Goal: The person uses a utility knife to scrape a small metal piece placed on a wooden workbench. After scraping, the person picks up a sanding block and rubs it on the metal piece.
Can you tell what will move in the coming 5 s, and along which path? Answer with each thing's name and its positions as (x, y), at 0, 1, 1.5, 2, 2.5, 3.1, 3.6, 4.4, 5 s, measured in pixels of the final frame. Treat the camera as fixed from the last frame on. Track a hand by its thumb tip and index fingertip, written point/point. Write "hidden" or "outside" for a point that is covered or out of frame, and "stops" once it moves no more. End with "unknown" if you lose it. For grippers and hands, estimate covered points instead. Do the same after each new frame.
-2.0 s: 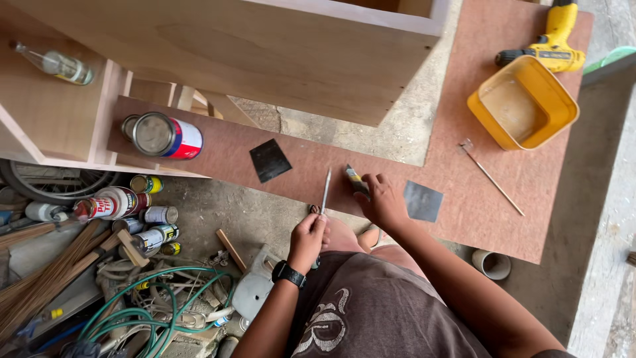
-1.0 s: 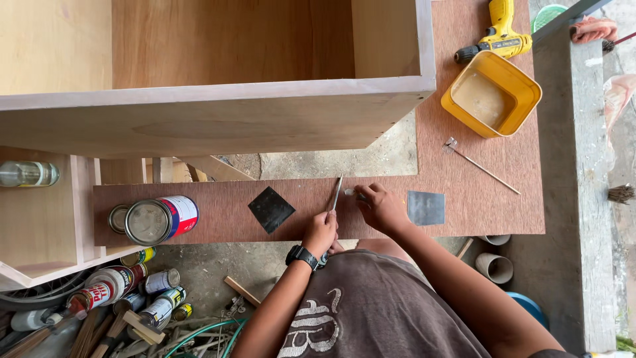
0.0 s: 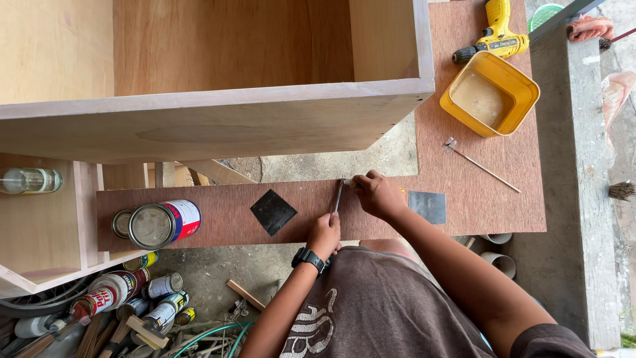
yellow and black utility knife: (366, 186) (365, 194) (366, 184) (367, 189) (367, 184) (365, 182) (369, 182) (380, 171) (368, 177)
left hand: (337, 213)/(343, 230) (337, 214)/(341, 228) (338, 216)/(336, 227) (340, 216)/(339, 229) (340, 216)/(339, 228) (342, 216)/(342, 228) (339, 214)/(339, 227) (336, 214)/(334, 226) (332, 216)/(328, 226)
right hand: (356, 192)/(355, 182) (355, 201)/(355, 189) (356, 190)/(357, 182) (358, 195)/(356, 187) (357, 191)/(355, 182) (355, 187)/(353, 178) (360, 188)/(357, 179) (373, 177)/(373, 173) (361, 182)/(356, 174)

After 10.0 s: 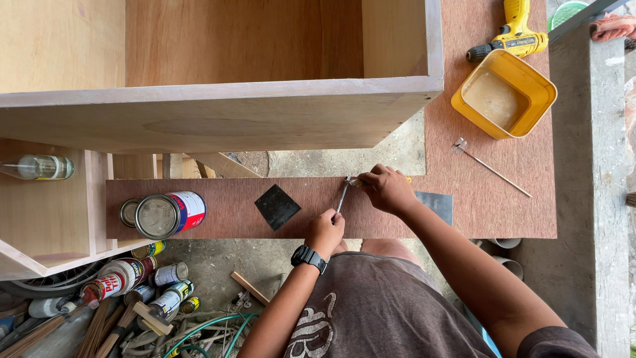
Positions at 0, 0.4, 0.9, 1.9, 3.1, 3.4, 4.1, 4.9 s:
yellow and black utility knife: (371, 182) (373, 178) (374, 178) (372, 176) (375, 178) (381, 170) (373, 174) (381, 181)
right hand: (363, 188)/(360, 178) (364, 182)/(362, 172) (363, 178)/(362, 172) (362, 183)/(361, 173) (366, 183)/(361, 173) (374, 175)/(371, 165) (366, 179)/(363, 169) (377, 189)/(372, 178)

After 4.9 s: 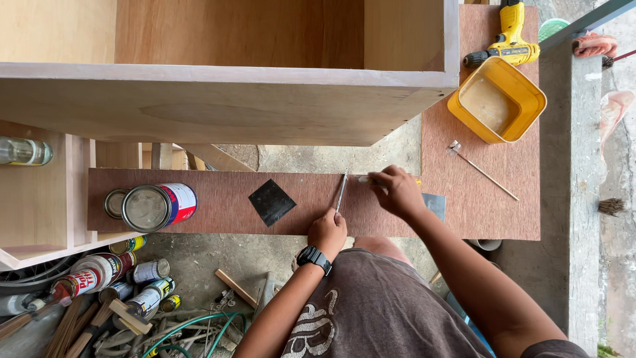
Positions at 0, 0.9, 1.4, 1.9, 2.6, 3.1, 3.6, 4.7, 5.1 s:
yellow and black utility knife: (379, 180) (376, 173) (370, 179) (372, 177) (370, 178) (363, 179) (368, 175) (365, 178) (364, 179)
right hand: (374, 188)/(370, 177) (371, 178)/(367, 168) (363, 184)/(360, 175) (363, 182)/(361, 174) (360, 184)/(359, 174) (356, 186)/(354, 176) (362, 180)/(359, 170) (359, 182)/(356, 173) (358, 185)/(354, 176)

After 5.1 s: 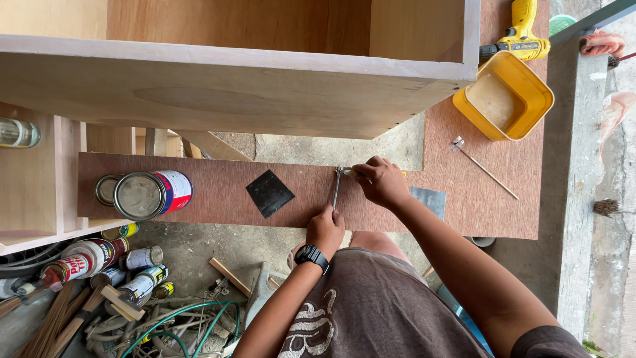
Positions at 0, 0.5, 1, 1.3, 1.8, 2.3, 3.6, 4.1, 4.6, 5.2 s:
yellow and black utility knife: (364, 172) (368, 171) (359, 178) (360, 176) (367, 171) (361, 189) (362, 172) (354, 179) stops
left hand: (336, 212)/(334, 219) (339, 213)/(338, 218) (341, 216)/(341, 216) (342, 217)/(342, 216) (340, 217)/(342, 218) (326, 210)/(329, 217) (326, 213)/(334, 218) (327, 207)/(338, 213) (323, 204)/(332, 206) (323, 204)/(331, 205)

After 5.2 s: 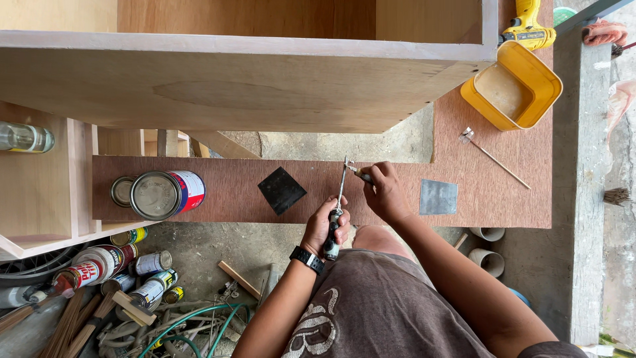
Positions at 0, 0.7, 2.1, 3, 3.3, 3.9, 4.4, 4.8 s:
yellow and black utility knife: (367, 178) (382, 175) (382, 179) (385, 188) (359, 184) (360, 173) (363, 162) (360, 171)
right hand: (367, 181)/(362, 173) (379, 171)/(378, 157) (387, 189)/(374, 173) (386, 201)/(383, 182) (358, 191)/(349, 174) (359, 182)/(349, 167) (364, 168)/(354, 156) (362, 179)/(351, 166)

